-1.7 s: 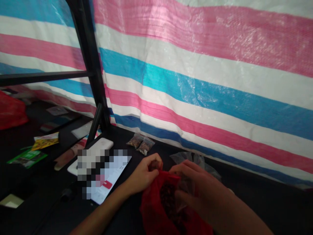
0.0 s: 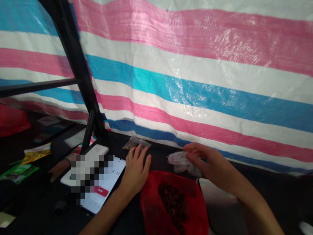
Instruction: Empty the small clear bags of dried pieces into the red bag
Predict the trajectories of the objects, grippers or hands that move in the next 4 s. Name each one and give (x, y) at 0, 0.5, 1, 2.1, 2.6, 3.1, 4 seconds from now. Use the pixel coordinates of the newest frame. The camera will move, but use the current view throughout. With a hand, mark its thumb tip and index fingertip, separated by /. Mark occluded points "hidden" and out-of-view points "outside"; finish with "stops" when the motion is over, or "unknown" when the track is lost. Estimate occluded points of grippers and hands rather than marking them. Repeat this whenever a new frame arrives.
small clear zip bag: (178, 159) (171, 167) hidden hidden hidden hidden hidden
small clear bag of dried pieces: (144, 145) (147, 154) (167, 162) (161, 167) (161, 168) (161, 161) (180, 194)
left hand: (149, 157)/(150, 150) (144, 160)/(146, 158) (158, 169)/(161, 163) (164, 165)/(161, 173) (163, 167)/(163, 174) (157, 166)/(157, 173) (154, 181)/(159, 173)
right hand: (186, 155)/(181, 152) (183, 156)/(181, 155) (173, 158)/(170, 163) (162, 168)/(162, 174) (163, 168)/(163, 173) (166, 160)/(165, 161) (183, 193)/(167, 163)

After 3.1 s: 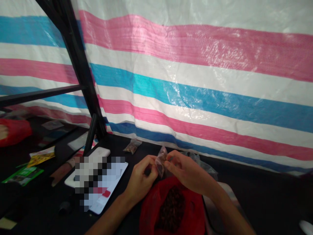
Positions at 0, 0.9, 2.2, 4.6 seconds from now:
small clear bag of dried pieces: (161, 161) (173, 187) (172, 193) (179, 187)
small clear bag of dried pieces: (133, 146) (133, 146) (133, 146) (152, 159)
left hand: (157, 166)/(158, 173) (155, 181)/(159, 174) (155, 163)/(157, 167) (148, 167)/(152, 158)
right hand: (165, 161)/(165, 161) (182, 190)/(166, 162) (181, 200)/(168, 196) (186, 186)/(178, 189)

